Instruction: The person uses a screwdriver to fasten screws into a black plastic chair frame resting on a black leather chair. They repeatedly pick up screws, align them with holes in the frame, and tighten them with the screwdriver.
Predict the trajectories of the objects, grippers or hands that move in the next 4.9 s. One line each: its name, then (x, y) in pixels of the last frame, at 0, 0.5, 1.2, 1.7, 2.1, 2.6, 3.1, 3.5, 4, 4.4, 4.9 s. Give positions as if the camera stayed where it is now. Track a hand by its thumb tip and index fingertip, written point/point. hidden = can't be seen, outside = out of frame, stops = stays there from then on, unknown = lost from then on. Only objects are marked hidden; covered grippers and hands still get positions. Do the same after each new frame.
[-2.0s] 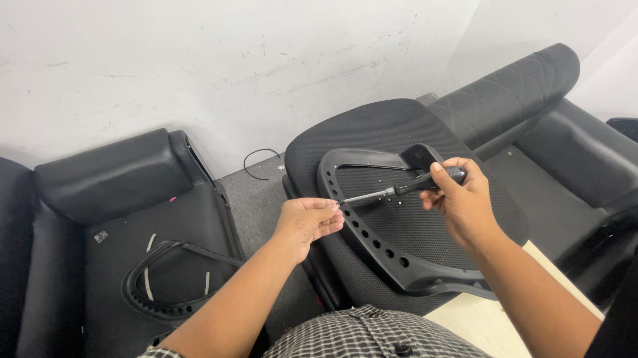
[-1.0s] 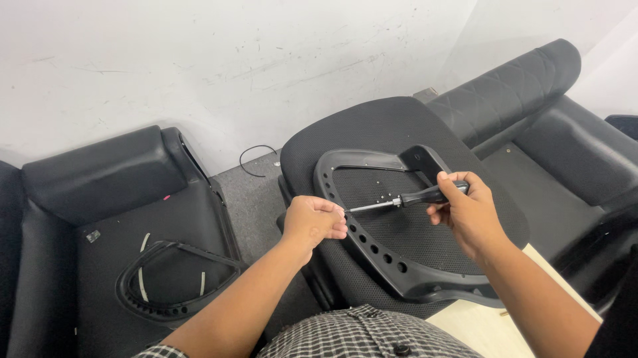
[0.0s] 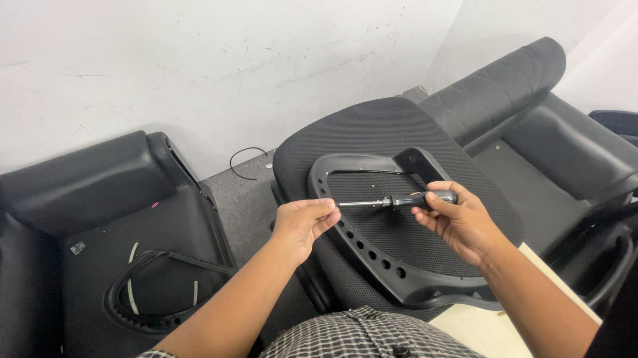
black-handled screwdriver: (401, 201) (410, 202) (423, 178) (400, 189) (396, 192) (392, 191) (385, 193) (382, 197) (374, 193) (375, 190) (379, 184)
small screw: (336, 205) (350, 211) (361, 212) (352, 220) (352, 222) (353, 221) (350, 224) (349, 224) (346, 225) hidden hidden
left hand: (330, 203)/(332, 203) (346, 210)/(347, 208) (326, 201)/(318, 214) (334, 212)/(324, 226) (333, 211)/(324, 225) (332, 211)/(323, 226) (332, 212)/(323, 226) (332, 210)/(322, 224) (334, 212)/(324, 230) (343, 231)/(323, 229) (347, 212)/(344, 220)
right hand: (432, 191)/(429, 190) (441, 185)/(431, 196) (425, 169)/(418, 172) (395, 191)/(399, 185) (389, 196)/(395, 189) (387, 194)/(401, 173) (399, 183)/(397, 159) (389, 177)/(394, 174) (385, 181)/(380, 173) (386, 182)/(372, 172) (395, 181)/(381, 171)

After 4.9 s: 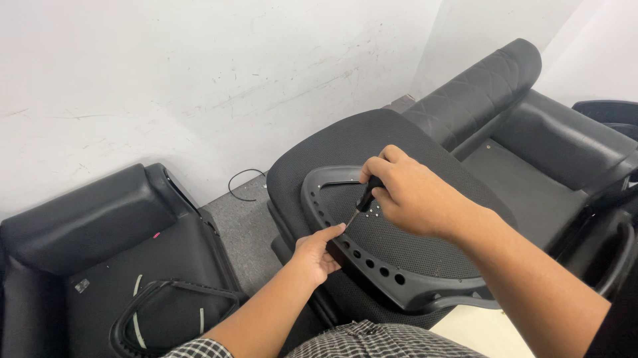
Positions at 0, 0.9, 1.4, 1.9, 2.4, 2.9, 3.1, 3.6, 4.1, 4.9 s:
black-handled screwdriver: (367, 197) (364, 195) (367, 196) (360, 203) (356, 202) (351, 206) (351, 205) (353, 205) (353, 207) (350, 213)
black plastic chair frame with holes: (377, 266) (377, 267) (373, 267) (368, 269) (368, 270) (370, 272) (369, 273) stops
left hand: (342, 226)/(341, 233) (329, 215)/(337, 228) (322, 212)/(336, 230) (319, 216)/(335, 233) (324, 219)/(333, 232) (329, 221)/(335, 234) (318, 220)/(335, 238) (320, 223)/(336, 242) (332, 228)/(335, 240) (326, 222)/(333, 240)
right hand: (381, 193)/(368, 184) (375, 183)/(362, 178) (378, 183)/(372, 181) (383, 202)/(361, 191) (362, 188)/(365, 182) (371, 205)/(356, 196) (371, 200)/(355, 196) (377, 205)/(355, 200) (379, 206)/(356, 202) (354, 202)/(356, 199)

